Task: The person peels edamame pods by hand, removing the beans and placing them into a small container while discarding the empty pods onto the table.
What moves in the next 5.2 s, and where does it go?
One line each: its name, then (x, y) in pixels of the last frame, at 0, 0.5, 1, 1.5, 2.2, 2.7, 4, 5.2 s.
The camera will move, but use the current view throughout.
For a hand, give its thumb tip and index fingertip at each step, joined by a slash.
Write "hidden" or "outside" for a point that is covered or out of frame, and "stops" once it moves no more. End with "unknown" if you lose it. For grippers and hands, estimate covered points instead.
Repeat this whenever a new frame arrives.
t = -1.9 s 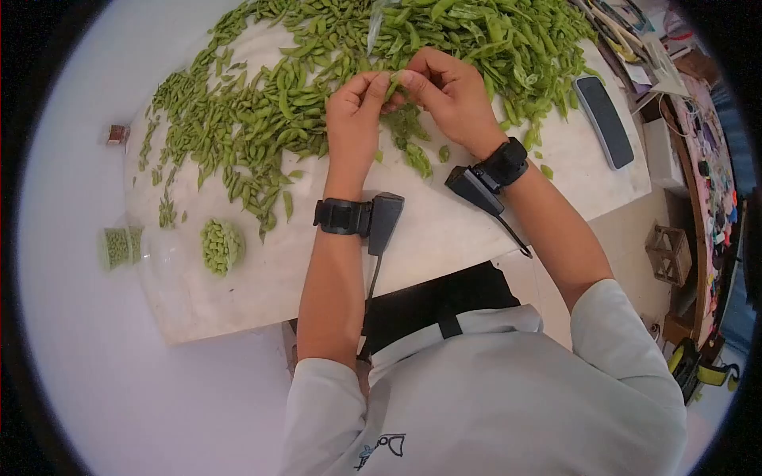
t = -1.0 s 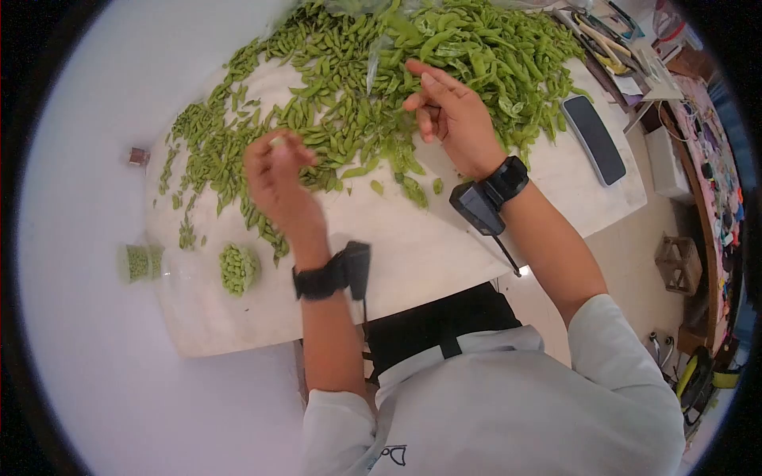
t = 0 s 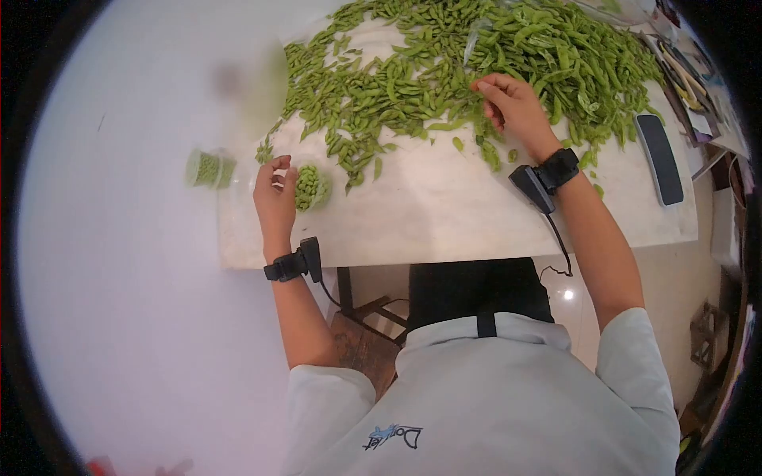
green edamame pod: hidden hidden hidden hidden (491, 64) (474, 77) stops
left hand: (288, 169)/(291, 168) (359, 93)/(359, 87) (397, 64)/(396, 57) (411, 72)/(395, 68) (483, 78)/(485, 74) (465, 81)/(470, 70) (467, 90)/(470, 89) (462, 83)/(468, 79)
right hand: (483, 87)/(473, 91) (485, 92)/(471, 97) (479, 88)/(470, 93) (479, 91)/(473, 93) (496, 71)/(484, 72) (483, 79)/(479, 99) (478, 88)/(476, 104) (481, 83)/(481, 104)

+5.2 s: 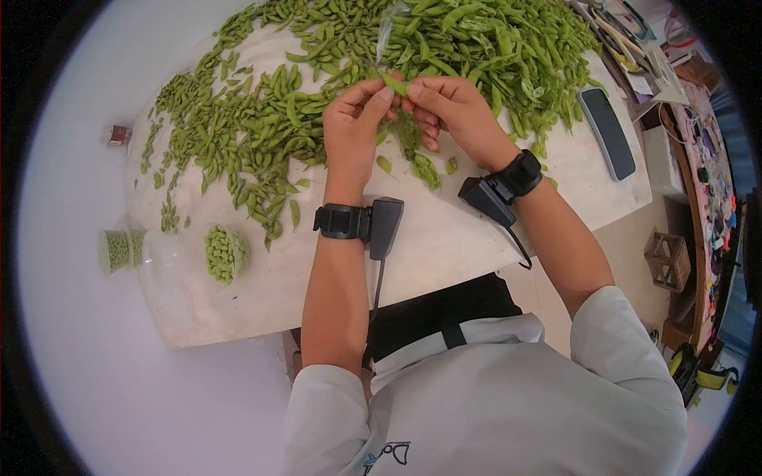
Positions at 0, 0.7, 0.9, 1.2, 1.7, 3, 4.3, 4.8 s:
green edamame pod: (395, 86) (397, 85) (395, 87) (394, 90) (391, 96) (390, 100) (394, 89) (392, 86)
left hand: (384, 91)/(390, 84) (385, 91)/(395, 84) (384, 94)/(395, 87) (383, 95)/(398, 93) (382, 101)/(393, 105) (383, 105)/(395, 102) (383, 86)/(391, 78) (385, 91)/(398, 79)
right hand: (412, 89)/(412, 115) (414, 88)/(413, 114) (413, 88)/(413, 116) (409, 95)/(410, 119) (407, 101)/(409, 125) (404, 107)/(402, 125) (405, 95)/(404, 110) (406, 95)/(401, 100)

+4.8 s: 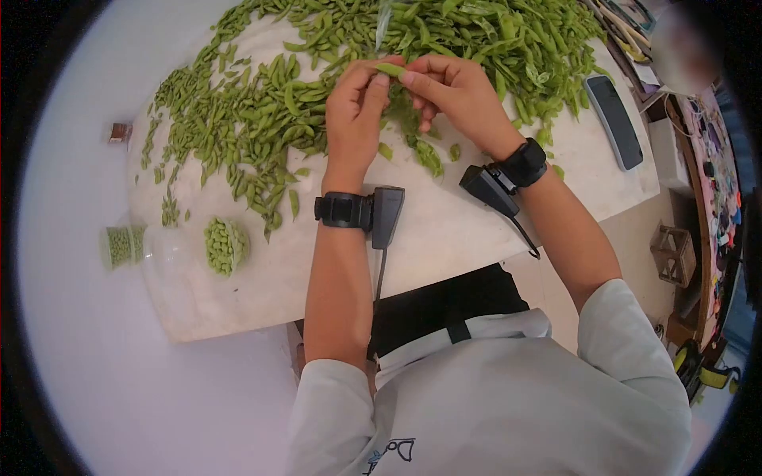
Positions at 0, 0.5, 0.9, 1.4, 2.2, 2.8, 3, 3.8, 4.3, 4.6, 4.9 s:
green edamame pod: (391, 70) (391, 77) (385, 82) (390, 82) (389, 85) (389, 85) (390, 86) (387, 89) (390, 90) (396, 73) (398, 66)
left hand: (384, 75)/(397, 63) (379, 76)/(391, 65) (377, 85)/(389, 83) (381, 91)/(388, 87) (384, 91)/(393, 89) (377, 83)/(393, 93) (383, 90)/(397, 91) (375, 87)/(390, 87) (384, 92)/(387, 99) (377, 68)/(392, 69) (386, 69)/(396, 67)
right hand: (405, 79)/(401, 85) (401, 85)/(396, 97) (398, 87)/(398, 103) (405, 87)/(398, 108) (401, 91)/(399, 110) (403, 88)/(397, 110) (402, 88)/(401, 110) (401, 94)/(397, 112) (401, 95)/(403, 109) (411, 77)/(408, 101) (416, 69)/(407, 98)

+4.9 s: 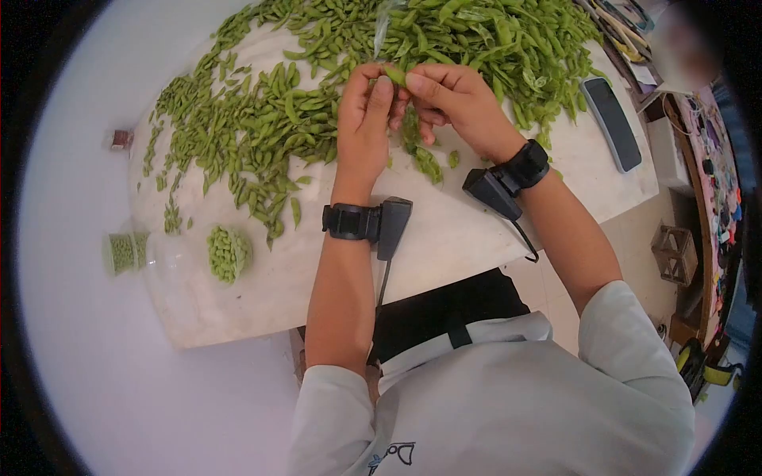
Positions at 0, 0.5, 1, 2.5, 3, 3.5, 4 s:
green edamame pod: (396, 75) (394, 83) (387, 93) (427, 43) (424, 45) (416, 56) (420, 50)
left hand: (384, 78)/(395, 75) (393, 88)/(397, 79) (383, 100)/(395, 106) (405, 87)/(404, 93) (412, 97)/(410, 100) (418, 103)/(417, 108) (407, 91)/(408, 95)
right hand: (414, 77)/(406, 106) (410, 83)/(408, 112) (399, 97)/(402, 123) (445, 49)/(429, 76) (438, 52)/(426, 80) (429, 63)/(427, 95) (432, 57)/(425, 87)

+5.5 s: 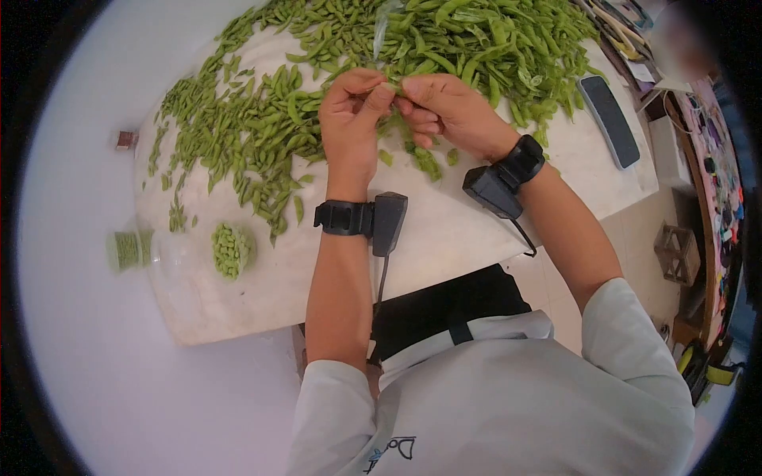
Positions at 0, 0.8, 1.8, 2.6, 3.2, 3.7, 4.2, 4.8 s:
green edamame pod: (396, 87) (401, 76) (419, 75) (420, 78) (421, 84) (418, 78) stops
left hand: (386, 89)/(375, 84) (395, 84)/(384, 86) (403, 86)/(398, 74) (403, 86)/(399, 79) (390, 83)/(399, 81) (392, 82)/(391, 79) (405, 91)/(398, 79) (409, 93)/(396, 85)
right hand: (407, 81)/(412, 114) (414, 72)/(409, 85) (411, 71)/(409, 86) (412, 79)/(415, 100) (411, 88)/(409, 98) (414, 77)/(415, 94) (414, 75)/(412, 86) (419, 63)/(418, 88)

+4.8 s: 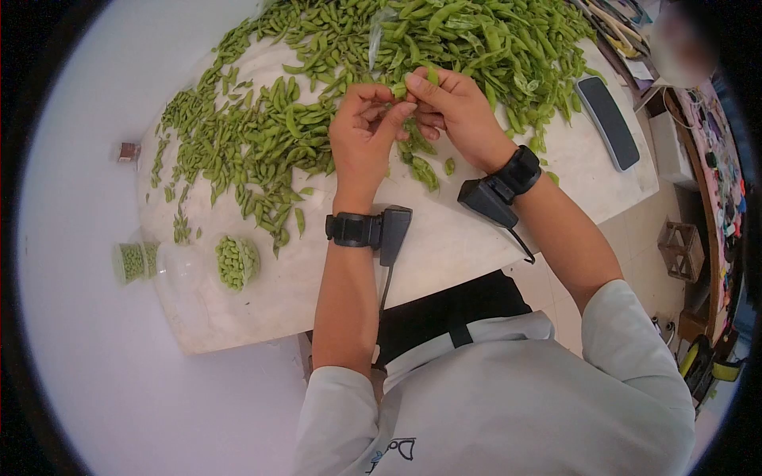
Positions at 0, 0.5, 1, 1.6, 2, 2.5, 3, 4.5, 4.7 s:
green edamame pod: (412, 84) (415, 84) (465, 53) hidden hidden hidden hidden hidden hidden
shelled edamame beans: hidden (391, 95) (280, 142) hidden hidden hidden hidden hidden hidden
green edamame pod: hidden hidden hidden (417, 84) (398, 118) (378, 93) (376, 106) (391, 104) (395, 115)
left hand: (404, 105)/(390, 97) (398, 99)/(390, 89) (273, 144)/(265, 129) (212, 247)/(201, 229) (383, 122)/(383, 100) (361, 94)/(373, 82) (376, 108)/(381, 102) (383, 104)/(386, 110) (379, 105)/(387, 110)
right hand: (412, 75)/(411, 100) (408, 81)/(406, 100) (443, 46)/(423, 57) (407, 93)/(392, 97) (391, 131)/(394, 154) (394, 103)/(393, 127) (389, 114)/(396, 142) (397, 107)/(405, 143) (398, 108)/(410, 144)

